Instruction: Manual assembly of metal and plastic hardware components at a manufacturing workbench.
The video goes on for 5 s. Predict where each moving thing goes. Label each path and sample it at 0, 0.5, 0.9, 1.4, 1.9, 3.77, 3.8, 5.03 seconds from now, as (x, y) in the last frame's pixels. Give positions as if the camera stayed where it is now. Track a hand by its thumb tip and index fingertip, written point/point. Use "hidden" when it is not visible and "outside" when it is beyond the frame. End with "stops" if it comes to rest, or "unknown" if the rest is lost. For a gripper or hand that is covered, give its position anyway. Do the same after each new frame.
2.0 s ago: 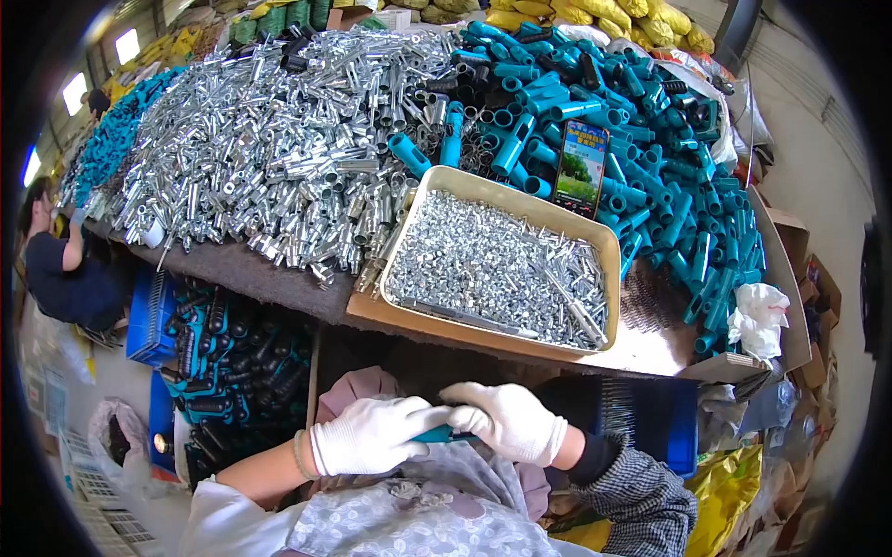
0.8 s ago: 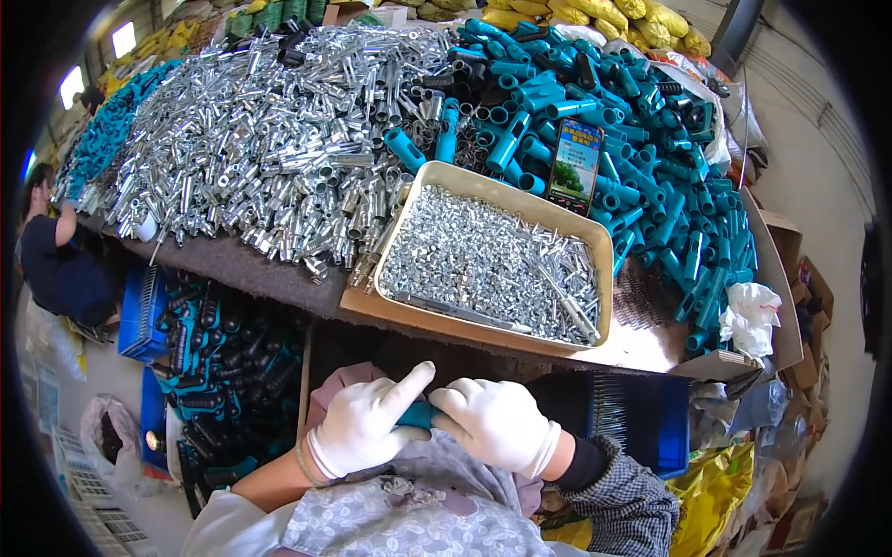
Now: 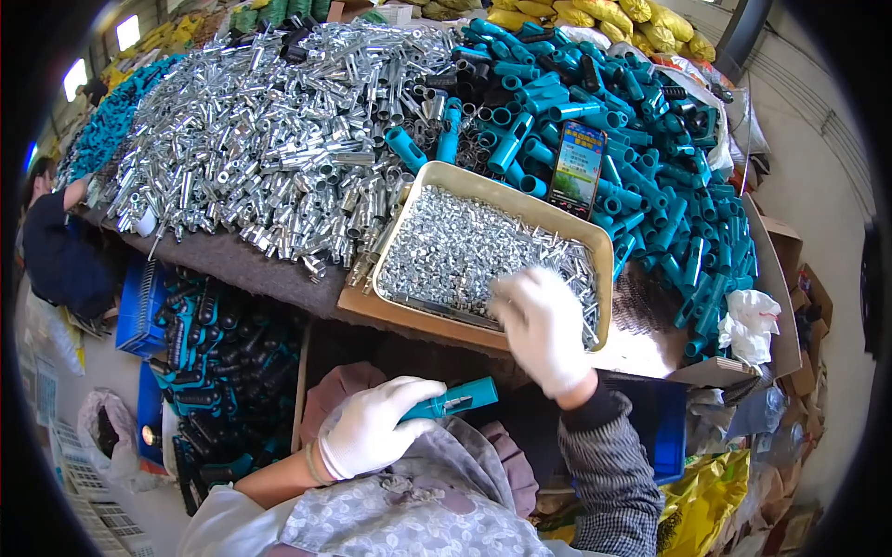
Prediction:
teal tube housing with metal core: (452, 400) (437, 382) (421, 358) (447, 368) (467, 373) (304, 317) (299, 314) (312, 291)
black grip sleeve: hidden hidden hidden hidden hidden (292, 52) (290, 54) (375, 204)
left hand: (432, 422)/(437, 388) (422, 411)/(421, 378) (404, 378)/(414, 356) (422, 401)/(429, 368) (447, 409)/(446, 375) (272, 322)/(321, 329) (267, 318)/(316, 327) (303, 302)/(326, 288)
right hand: (496, 303)/(498, 296) (516, 272)/(513, 264) (476, 336)/(482, 332) (442, 381)/(450, 371) (436, 386)/(446, 366) (307, 53)/(308, 51) (300, 50)/(302, 47) (383, 198)/(380, 157)

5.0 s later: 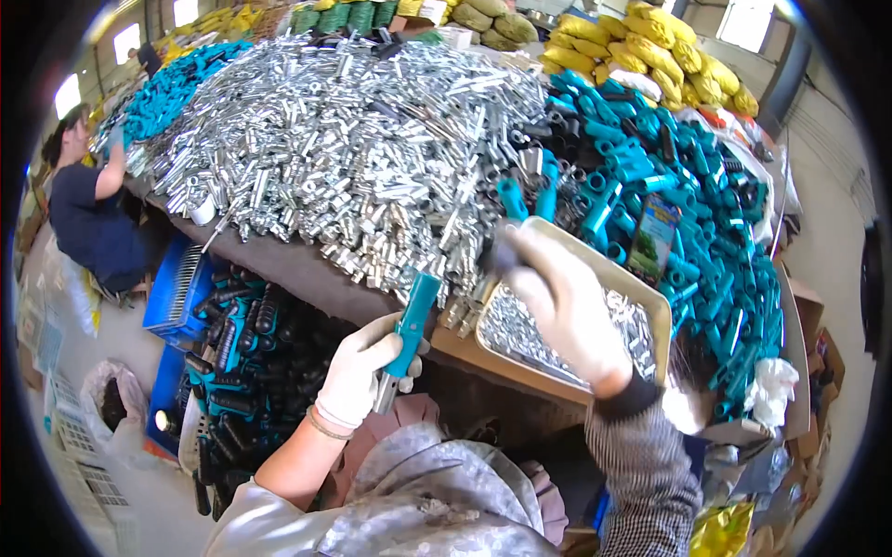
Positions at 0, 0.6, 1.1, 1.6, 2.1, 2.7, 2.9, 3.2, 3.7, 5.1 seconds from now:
teal tube housing with metal core: (411, 324) (524, 482) (534, 487) (531, 484) (528, 477) (521, 467) (519, 462) (501, 453) (490, 432) (494, 471)
black grip sleeve: (505, 256) (566, 454) (559, 482) (557, 481) (556, 471) (550, 463) (545, 456) (527, 445) (515, 425) (526, 463)
narrow coil spring: hidden hidden hidden hidden hidden hidden (590, 449) (569, 434) (554, 413) hidden
left hand: (405, 336)/(422, 322) (521, 475)/(529, 467) (547, 508)/(560, 467) (548, 504)/(561, 466) (547, 496)/(558, 455) (533, 491)/(551, 444) (546, 488)/(552, 434) (530, 475)/(532, 425) (524, 451)/(519, 406) (525, 500)/(530, 442)
right hand: (514, 252)/(516, 210) (576, 454)/(581, 424) (589, 472)/(590, 462) (660, 368)/(667, 365) (678, 382)/(682, 379) (578, 458)/(576, 443) (664, 384)/(657, 362) (729, 254)/(729, 247) (710, 217)/(717, 222) (636, 466)/(637, 401)

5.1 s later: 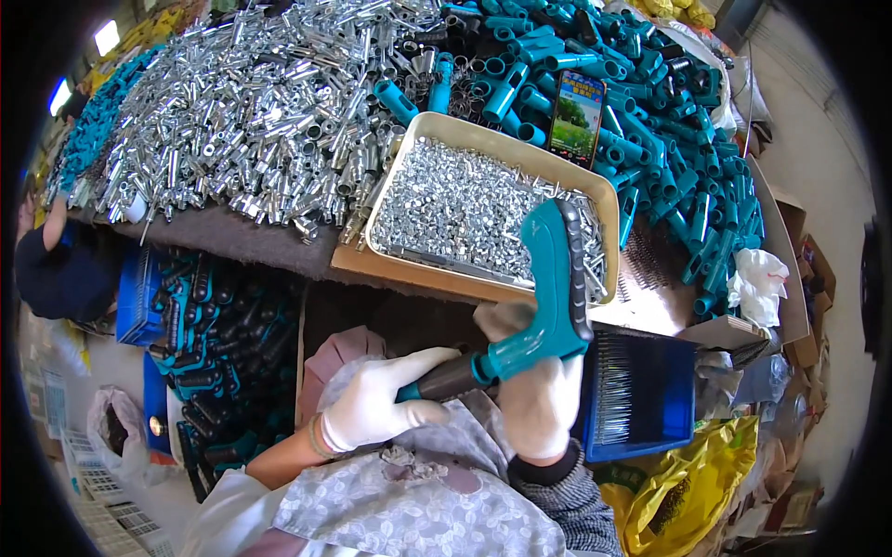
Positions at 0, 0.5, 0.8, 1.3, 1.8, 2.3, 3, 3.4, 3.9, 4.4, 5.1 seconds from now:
teal tube housing with metal core: (410, 393) (375, 409) (370, 426) (364, 425) (359, 424) hidden hidden (392, 373) (421, 377) (434, 376) (416, 347)
black grip sleeve: (446, 379) (416, 408) (405, 440) (406, 364) (391, 424) (358, 361) (384, 409) (413, 405) (435, 418) hidden hidden
teal and black pistol handle: (553, 299) (484, 417) (493, 406) (494, 395) (481, 426) (433, 346) (419, 406) (452, 442) (448, 435) (504, 410) (495, 394)
chrome nozzle tip: hidden hidden hidden hidden hidden hidden hidden hidden hidden (276, 222) (320, 256)
left hand: (452, 423)/(449, 353) (402, 440)/(421, 387) (384, 456)/(410, 429) (375, 375)/(391, 335) (366, 420)/(371, 405) (370, 394)/(371, 371) (378, 418)/(378, 403) (383, 339)/(397, 326) (315, 237)/(312, 210) (289, 239)/(281, 225) (301, 268)/(312, 240)
right hand: (562, 366)/(566, 286) (483, 426)/(460, 393) (473, 455)/(433, 446) (527, 340)/(471, 327) (513, 360)/(496, 338) (480, 404)/(458, 373) (441, 398)/(434, 382) (407, 383)/(389, 368) (411, 402)/(399, 376) (421, 393)/(415, 349) (402, 360)/(404, 325)

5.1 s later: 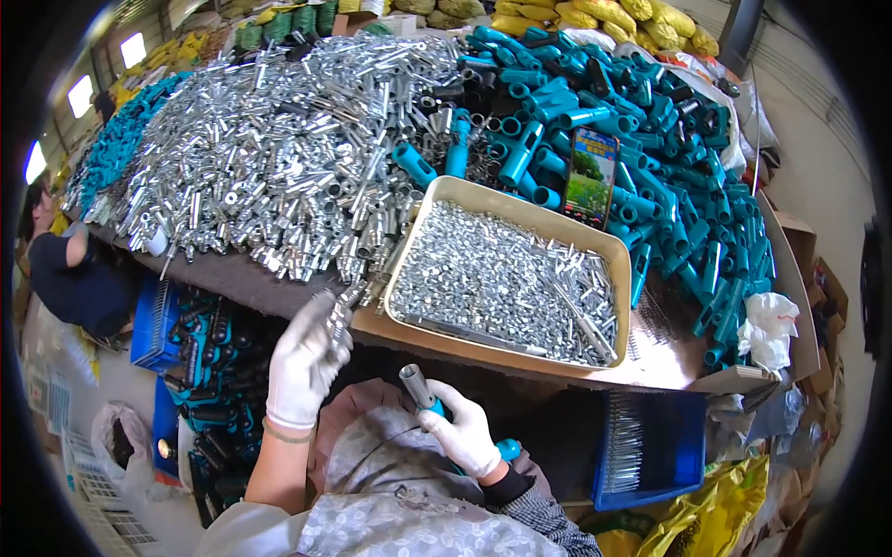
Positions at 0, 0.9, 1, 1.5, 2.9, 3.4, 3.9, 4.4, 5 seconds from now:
teal tube housing with metal core: (429, 405) (446, 479) (451, 454) (455, 448) (457, 476) (461, 461) (482, 454) hidden hidden
black grip sleeve: hidden hidden hidden hidden hidden hidden hidden (405, 450) (423, 436)
teal and black pistol handle: (505, 450) (514, 455) (515, 455) (545, 454) (531, 457) (543, 456) (539, 451) (425, 436) (444, 424)
chrome nozzle tip: (339, 317) (391, 463) (409, 433) (395, 425) (422, 475) (426, 458) (429, 441) hidden hidden
left hand: (321, 328)/(332, 300) (401, 483)/(419, 450) (405, 463)/(423, 416) (394, 437)/(396, 414) (403, 486)/(419, 474) (407, 469)/(425, 456) (414, 468)/(423, 387) (412, 464)/(425, 424) (429, 450)/(430, 420)
right hand: (415, 417)/(418, 384) (452, 475)/(421, 483) (443, 465)/(424, 452) (431, 458)/(432, 433) (446, 482)/(438, 486) (437, 479)/(431, 457) (462, 473)/(452, 452) (443, 381)/(447, 377) (452, 378)/(456, 371)

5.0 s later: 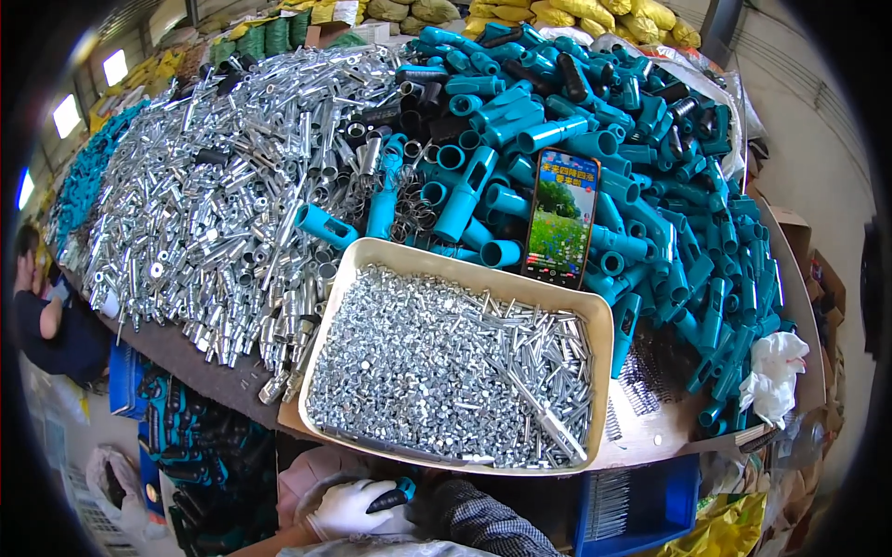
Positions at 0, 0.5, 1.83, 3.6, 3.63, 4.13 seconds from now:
black grip sleeve: (386, 500) (415, 472) (189, 515) hidden hidden hidden
teal and black pistol handle: (407, 487) hidden (217, 507) hidden hidden hidden
thin metal valve rod: hidden hidden hidden (288, 267) (285, 267) (278, 190)
left hand: (393, 514)/(392, 483) (421, 485)/(410, 460) (199, 540)/(188, 501) (296, 342)/(289, 318) (300, 342)/(291, 317) (264, 307)/(260, 291)
right hand: (425, 422)/(429, 412) (419, 441)/(421, 432) (447, 447)/(441, 444) (307, 286)/(313, 282) (304, 278)/(310, 274) (292, 233)/(297, 231)

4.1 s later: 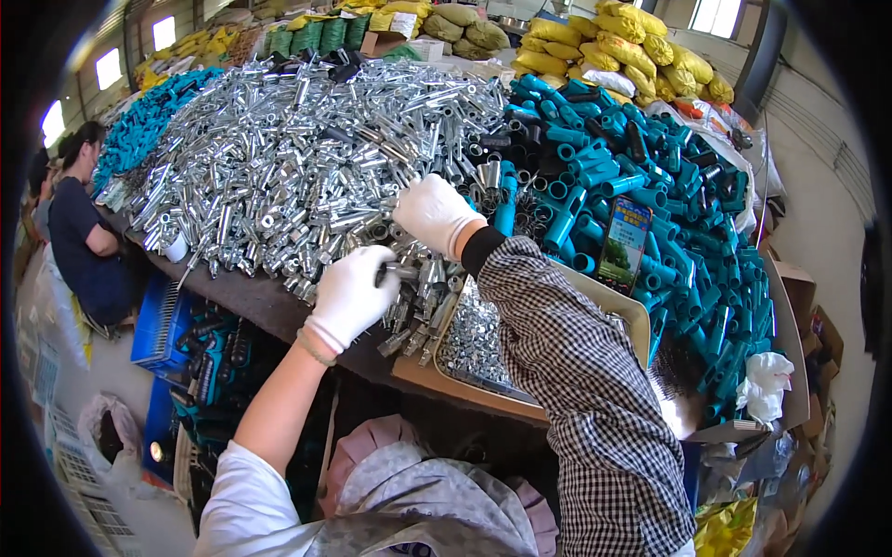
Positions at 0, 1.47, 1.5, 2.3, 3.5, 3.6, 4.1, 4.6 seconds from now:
slotted metal tube: (399, 270) (481, 465) (481, 465) (455, 455) (458, 439) (462, 438) (454, 439) (436, 400)
left hand: (389, 275)/(387, 261) (494, 492)/(495, 465) (496, 488)/(497, 462) (475, 472)/(473, 446) (461, 439)/(456, 419) (461, 438)/(456, 419) (450, 434)/(447, 415) (471, 394)/(462, 371)
right hand: (412, 220)/(414, 220) (659, 397)/(659, 392) (658, 394)/(658, 389) (526, 241)/(539, 256) (541, 254)/(561, 260) (535, 254)/(551, 257) (581, 255)/(584, 255) (591, 369)/(579, 360)

